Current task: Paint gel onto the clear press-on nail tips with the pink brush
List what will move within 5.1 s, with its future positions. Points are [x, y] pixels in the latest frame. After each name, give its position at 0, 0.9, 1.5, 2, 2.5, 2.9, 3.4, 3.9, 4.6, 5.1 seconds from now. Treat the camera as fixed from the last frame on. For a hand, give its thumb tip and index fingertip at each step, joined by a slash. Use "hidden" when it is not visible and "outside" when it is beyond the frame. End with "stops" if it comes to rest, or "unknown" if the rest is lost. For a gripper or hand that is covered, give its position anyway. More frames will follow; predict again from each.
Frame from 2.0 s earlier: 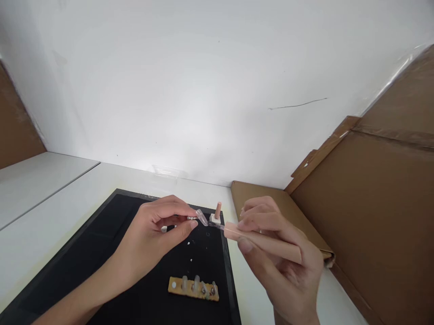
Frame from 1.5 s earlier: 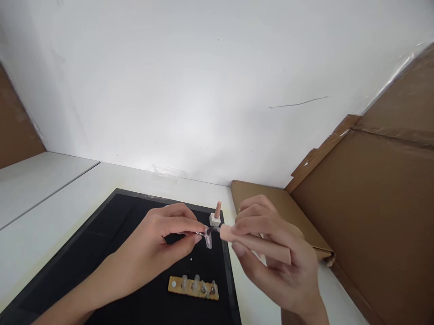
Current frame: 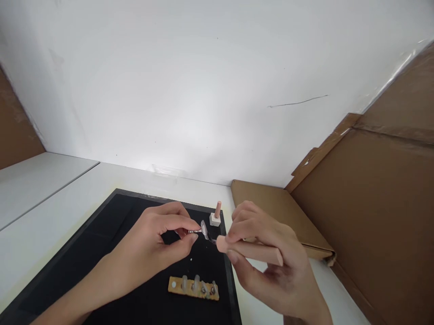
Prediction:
pink gel brush: [247, 249] [241, 239] [248, 244] [257, 251] [252, 246] [265, 254] [298, 252] [301, 254] [306, 259] [306, 258]
clear nail tip on metal stand: [203, 230] [204, 229] [203, 224] [202, 229] [202, 233] [200, 227] [176, 269] [174, 280] stops
left hand: [190, 233]/[205, 239] [194, 231]/[208, 235] [197, 227]/[208, 229] [199, 232]/[211, 229] [200, 233]/[211, 232] [199, 230]/[209, 229] [178, 274]/[182, 274] [174, 281]/[176, 281] [173, 293]/[186, 253] [175, 288]/[190, 255]
right hand: [232, 239]/[228, 246] [230, 233]/[226, 238] [234, 238]/[232, 243] [236, 237]/[235, 252] [238, 238]/[235, 248] [245, 239]/[243, 261] [269, 234]/[267, 256] [267, 235]/[267, 255] [272, 239]/[277, 260] [271, 240]/[276, 253]

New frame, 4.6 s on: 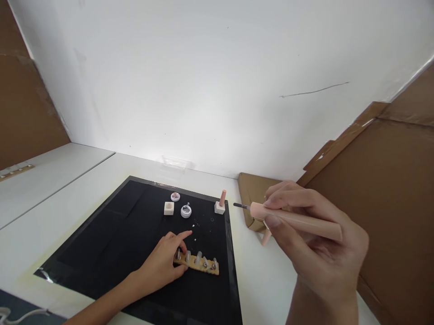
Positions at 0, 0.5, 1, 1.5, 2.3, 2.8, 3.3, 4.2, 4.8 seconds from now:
pink gel brush: [290, 219] [292, 220] [291, 220] [290, 220] [288, 219] [288, 213] [267, 191] [246, 198] [262, 196]
clear nail tip on metal stand: [188, 256] [188, 256] [188, 256] [188, 256] [189, 257] [184, 212] [217, 190] [213, 190] [211, 187]
left hand: [179, 265]/[192, 234] [181, 262]/[195, 237] [182, 257]/[194, 237] [181, 259]/[193, 240] [183, 259]/[193, 238] [185, 216]/[185, 199] [217, 198]/[213, 197] [214, 201]/[222, 201] [209, 195]/[217, 198]
right hand: [265, 209]/[263, 217] [265, 210]/[264, 214] [266, 208]/[267, 214] [266, 209]/[267, 213] [264, 208]/[265, 213] [263, 202]/[263, 209] [258, 180]/[250, 193] [232, 186]/[238, 204] [246, 184]/[245, 199]

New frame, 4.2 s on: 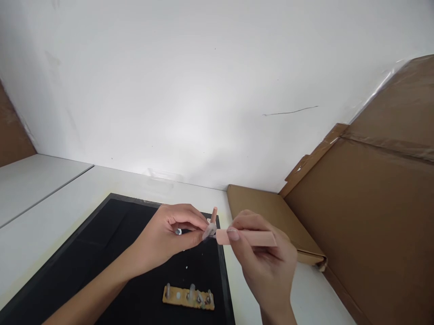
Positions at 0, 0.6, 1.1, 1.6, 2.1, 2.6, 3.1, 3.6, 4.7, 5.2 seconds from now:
pink gel brush: [243, 237] [261, 238] [247, 230] [245, 233] [231, 222] [235, 236] [232, 242] [232, 242] [247, 266] [253, 259]
clear nail tip on metal stand: [208, 231] [205, 227] [209, 234] [209, 237] [203, 226] [203, 229] [203, 230] [205, 232] [201, 223] [203, 224]
left hand: [207, 234]/[217, 237] [202, 226]/[210, 232] [203, 230]/[211, 237] [201, 234]/[210, 239] [203, 229]/[203, 228] [203, 233]/[205, 232] [199, 233]/[202, 232] [201, 236]/[204, 237] [195, 223]/[199, 225] [196, 223]/[202, 225]
right hand: [227, 222]/[235, 244] [243, 220]/[243, 240] [232, 219]/[234, 231] [227, 223]/[232, 235] [227, 218]/[221, 221] [225, 237]/[221, 231] [224, 241]/[216, 235] [230, 243]/[215, 243] [232, 251]/[219, 250] [236, 247]/[227, 245]

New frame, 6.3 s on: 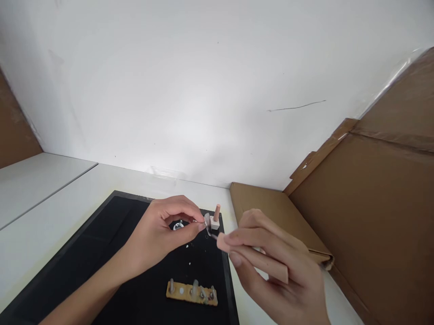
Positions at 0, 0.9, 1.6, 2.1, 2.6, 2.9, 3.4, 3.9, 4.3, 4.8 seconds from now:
pink gel brush: [250, 255] [255, 243] [257, 242] [253, 262] [257, 242] [256, 237] [259, 252] [251, 256] [261, 262] [247, 258]
clear nail tip on metal stand: [207, 224] [214, 242] [213, 246] [213, 246] [213, 248] [213, 249] [207, 227] [207, 229] [208, 231] [207, 234]
left hand: [202, 222]/[206, 226] [202, 236]/[214, 244] [202, 242]/[214, 249] [201, 243]/[212, 251] [202, 246]/[212, 252] [202, 247]/[211, 253] [210, 233]/[209, 232] [210, 233]/[207, 233] [210, 238]/[206, 238] [211, 239]/[205, 240]
right hand: [236, 242]/[227, 244] [238, 228]/[239, 242] [239, 230]/[240, 244] [232, 235]/[237, 256] [237, 229]/[239, 245] [238, 227]/[239, 241] [237, 242]/[235, 234] [236, 239]/[229, 248] [238, 240]/[232, 256] [236, 244]/[227, 253]

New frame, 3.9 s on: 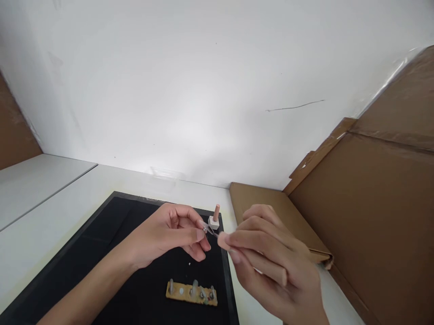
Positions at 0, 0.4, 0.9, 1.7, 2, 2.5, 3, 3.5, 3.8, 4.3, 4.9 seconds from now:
pink gel brush: [250, 255] [260, 261] [246, 258] [266, 269] [267, 269] [257, 271] [259, 271] [263, 270] [252, 259] [261, 252] [256, 248]
clear nail tip on metal stand: [207, 229] [207, 231] [206, 234] [209, 238] [210, 241] [210, 244] [206, 249] [207, 249] [207, 247] [205, 245] [207, 243]
left hand: [210, 233]/[207, 233] [209, 238]/[206, 238] [210, 239]/[205, 240] [211, 241]/[205, 243] [214, 245]/[206, 245] [214, 249]/[205, 248] [209, 249]/[207, 250] [208, 249]/[205, 253] [207, 245]/[205, 251] [204, 240]/[203, 244] [205, 238]/[205, 243]
right hand: [235, 239]/[228, 247] [237, 240]/[231, 255] [235, 244]/[226, 252] [243, 247]/[234, 260] [244, 246]/[237, 262] [240, 249]/[232, 266] [244, 258]/[235, 270] [244, 256]/[232, 267] [236, 246]/[235, 259] [237, 237]/[239, 251] [233, 240]/[235, 248]

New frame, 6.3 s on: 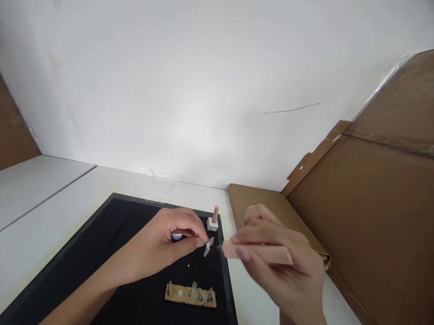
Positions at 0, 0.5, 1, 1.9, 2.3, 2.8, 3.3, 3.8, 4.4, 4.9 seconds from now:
pink gel brush: [255, 253] [247, 226] [224, 202] [211, 216] [215, 212] [227, 208] [220, 216] [219, 215] [203, 231] [205, 247]
clear nail tip on metal stand: [207, 246] [205, 242] [191, 218] [186, 230] [186, 232] [190, 206] [193, 208] [192, 211] [180, 229] [182, 245]
left hand: [201, 240]/[209, 250] [201, 235]/[205, 243] [193, 222]/[192, 218] [189, 237]/[189, 232] [190, 238]/[189, 233] [193, 205]/[192, 210] [197, 207]/[195, 214] [196, 210]/[194, 218] [185, 227]/[184, 237] [183, 240]/[181, 251]
right hand: [233, 231]/[234, 245] [232, 220]/[229, 227] [211, 196]/[212, 207] [199, 212]/[203, 231] [200, 209]/[202, 228] [214, 200]/[210, 208] [206, 210]/[205, 217] [205, 209]/[204, 220] [196, 224]/[189, 234] [195, 239]/[194, 253]

